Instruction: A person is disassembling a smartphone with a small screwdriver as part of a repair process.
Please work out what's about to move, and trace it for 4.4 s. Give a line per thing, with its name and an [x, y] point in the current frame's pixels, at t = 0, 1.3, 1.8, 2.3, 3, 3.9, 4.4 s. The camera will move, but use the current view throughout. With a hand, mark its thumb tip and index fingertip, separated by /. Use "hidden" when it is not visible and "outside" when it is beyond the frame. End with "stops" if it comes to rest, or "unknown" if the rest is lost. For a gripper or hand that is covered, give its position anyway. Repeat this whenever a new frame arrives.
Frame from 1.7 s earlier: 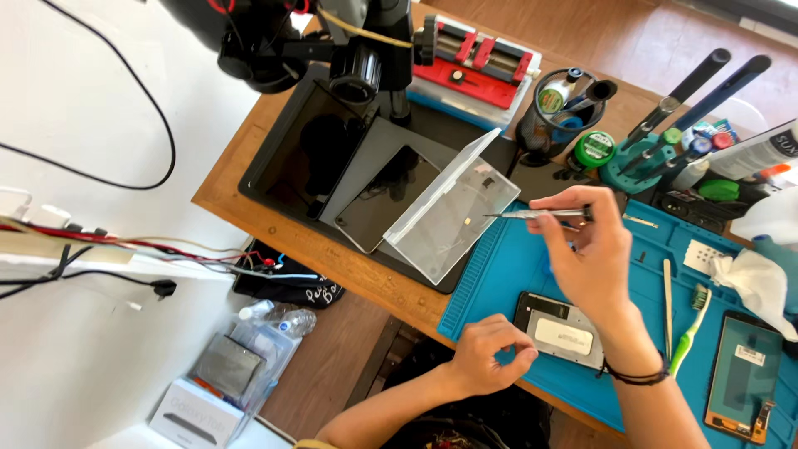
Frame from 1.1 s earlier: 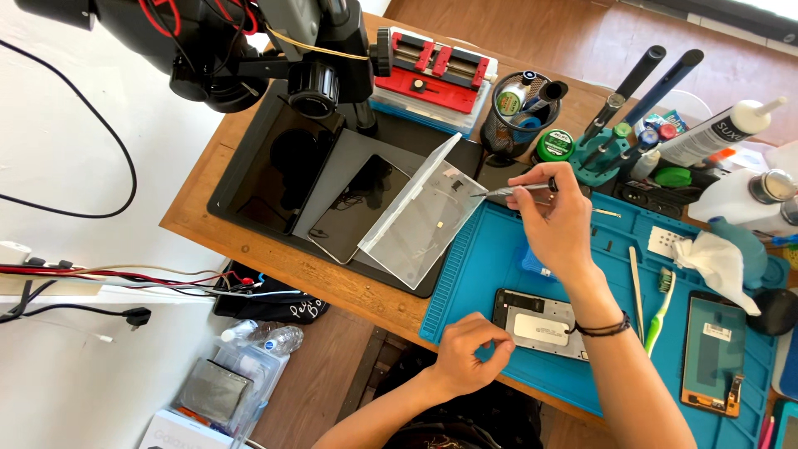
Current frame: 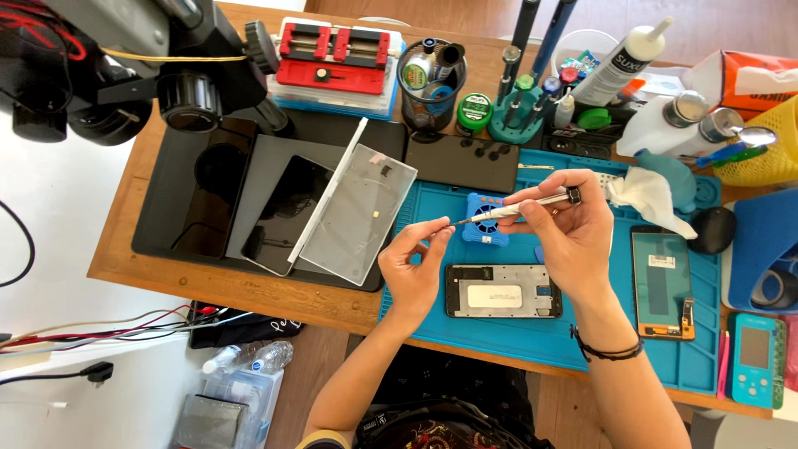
small silver screwdriver: [521, 207] [587, 268] [564, 261] [561, 260] hidden [564, 257] [402, 183]
left hand: [451, 227]/[448, 218] [503, 321]/[494, 253] [500, 317]/[489, 254] [500, 317]/[488, 254] [499, 317]/[488, 253] [498, 321]/[490, 255] [498, 326]/[486, 261]
right hand: [526, 204]/[546, 190] [583, 267]/[595, 277] [562, 268]/[548, 259] [554, 266]/[542, 254] [547, 256]/[546, 239] [558, 261]/[542, 228] [397, 187]/[390, 157]

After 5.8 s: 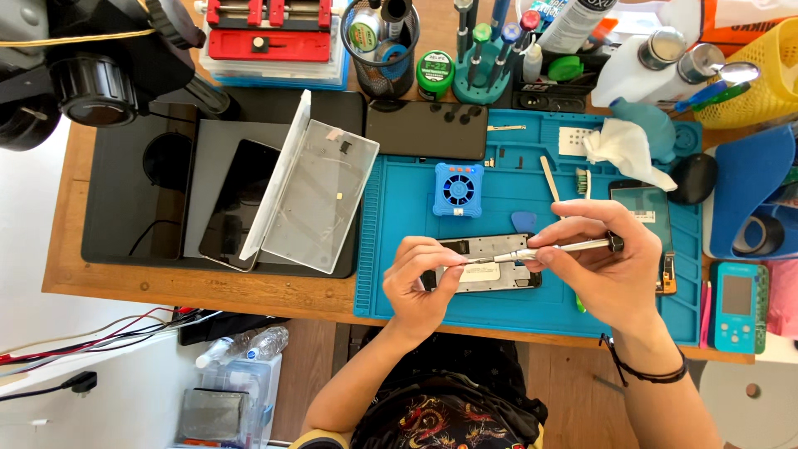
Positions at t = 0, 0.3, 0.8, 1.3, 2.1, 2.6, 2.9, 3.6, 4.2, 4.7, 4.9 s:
small silver screwdriver: [544, 252] [556, 253] [537, 263] [523, 240] [497, 231] [495, 229] [494, 230] [510, 232] [502, 228] [450, 221] [363, 216]
opened smartphone with silver midframe: [486, 264] [486, 264] [486, 264] [485, 266] [483, 267] [484, 268] [483, 267] [482, 268] [482, 267] [474, 277] [472, 277]
left hand: [460, 262]/[460, 262] [464, 256]/[469, 259] [487, 261]/[483, 243] [470, 293]/[452, 228] [468, 296]/[454, 228] [470, 297]/[457, 229] [470, 297]/[457, 229] [470, 299]/[457, 231] [471, 298]/[457, 229] [468, 303]/[430, 217] [470, 302]/[445, 241]
right hand: [539, 249]/[555, 213] [542, 255]/[566, 217] [542, 283]/[535, 253] [524, 248]/[502, 223] [488, 234]/[478, 221] [486, 237]/[472, 220] [486, 236]/[478, 218] [491, 231]/[484, 203] [489, 233]/[474, 197] [436, 218]/[432, 202] [354, 224]/[349, 201]

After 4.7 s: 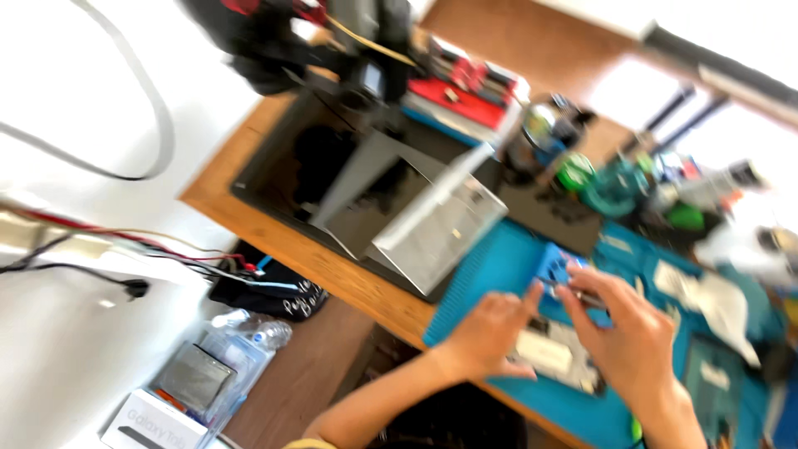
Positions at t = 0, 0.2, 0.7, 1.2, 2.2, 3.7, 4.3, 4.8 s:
small silver screwdriver: [579, 296] [508, 259] [447, 234] [448, 234] [666, 362] [629, 361] [612, 348] [589, 336]
opened smartphone with silver midframe: [554, 355] [547, 356] [553, 351] [552, 358] [587, 352] [587, 352] [564, 352] [562, 353]
left hand: [532, 378]/[538, 286] [535, 378]/[536, 313] [531, 377]/[534, 313] [528, 381]/[528, 322] [579, 336]/[579, 332] [581, 342]/[581, 339] [531, 371]/[542, 303] [530, 374]/[541, 307]
right hand: [564, 288]/[570, 274] [496, 262]/[503, 242] [441, 238]/[439, 218] [442, 236]/[441, 217] [653, 359]/[677, 338] [643, 395]/[636, 366] [608, 357]/[599, 325] [585, 340]/[576, 318]

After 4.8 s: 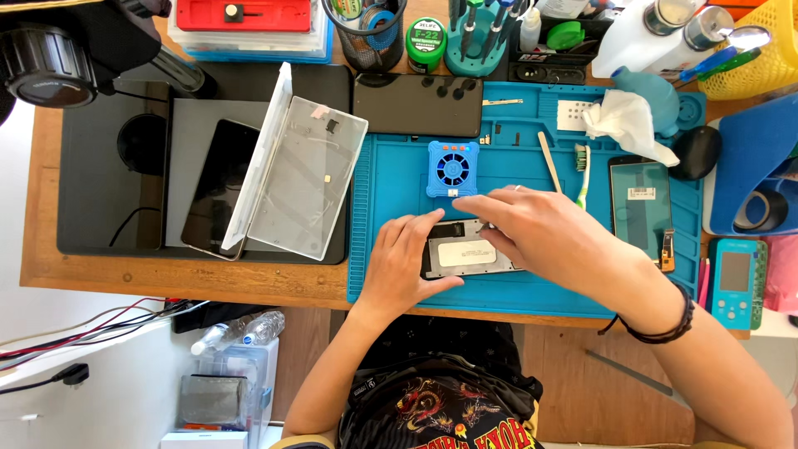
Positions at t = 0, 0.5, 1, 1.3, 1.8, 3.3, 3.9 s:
small silver screwdriver: [487, 226] [494, 224] hidden hidden hidden [463, 209] [297, 224]
right hand: [486, 231]/[470, 213] [488, 230]/[473, 204] [492, 223]/[495, 208] [487, 224]/[494, 209] [490, 231]/[472, 215] [450, 215]/[444, 177] [295, 232]/[276, 209]

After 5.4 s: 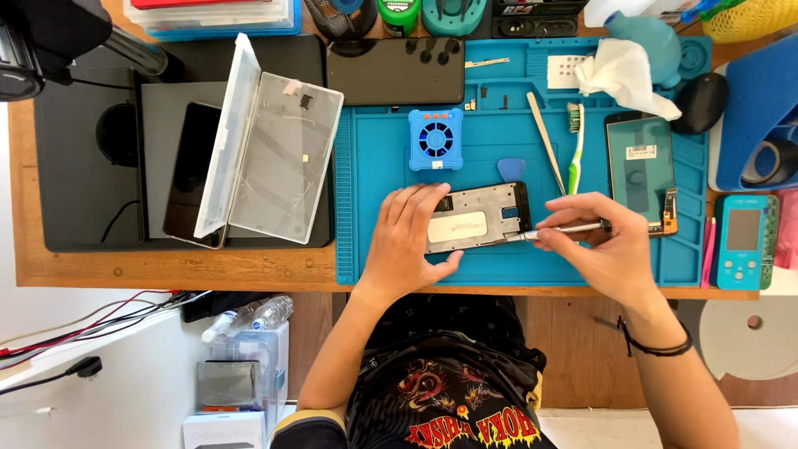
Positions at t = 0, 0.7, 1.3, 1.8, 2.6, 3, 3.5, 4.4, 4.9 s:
small silver screwdriver: [556, 231] [550, 230] [548, 231] [547, 230] [546, 232] [540, 230] [535, 233] [531, 251] [519, 251]
left hand: [459, 248]/[445, 190] [453, 250]/[448, 186] [453, 250]/[448, 187] [453, 250]/[448, 187] [453, 252]/[448, 189] [464, 241]/[458, 221] [459, 235]/[455, 236] [478, 258]/[466, 199] [472, 249]/[462, 193]
right hand: [541, 233]/[547, 208] [538, 234]/[543, 206] [535, 235]/[541, 207] [535, 235]/[541, 207] [535, 236]/[540, 209] [526, 231]/[537, 207] [523, 237]/[534, 210] [527, 261]/[516, 242] [519, 260]/[493, 246]

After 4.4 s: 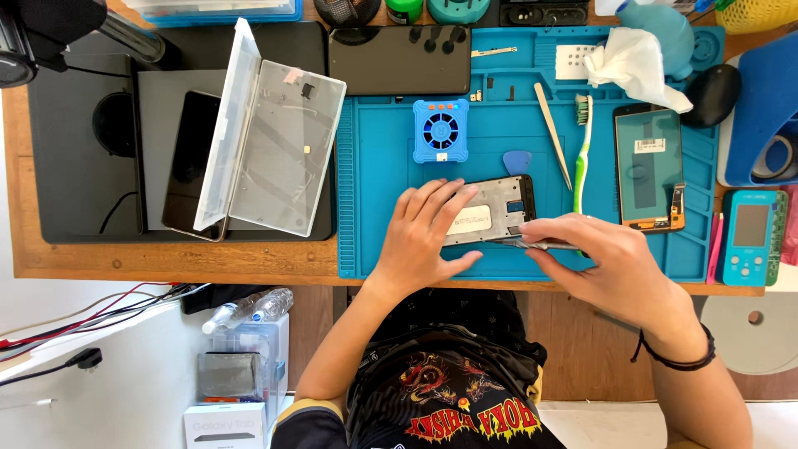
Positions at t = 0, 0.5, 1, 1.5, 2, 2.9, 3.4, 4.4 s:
small silver screwdriver: [539, 244] [526, 244] hidden hidden hidden hidden hidden [262, 179]
right hand: [534, 254]/[523, 234] [525, 253]/[499, 238] [479, 244]/[520, 244] [491, 248]/[481, 227] [497, 258]/[465, 230] [488, 257]/[456, 212] [494, 249]/[465, 207] [262, 186]/[234, 154]

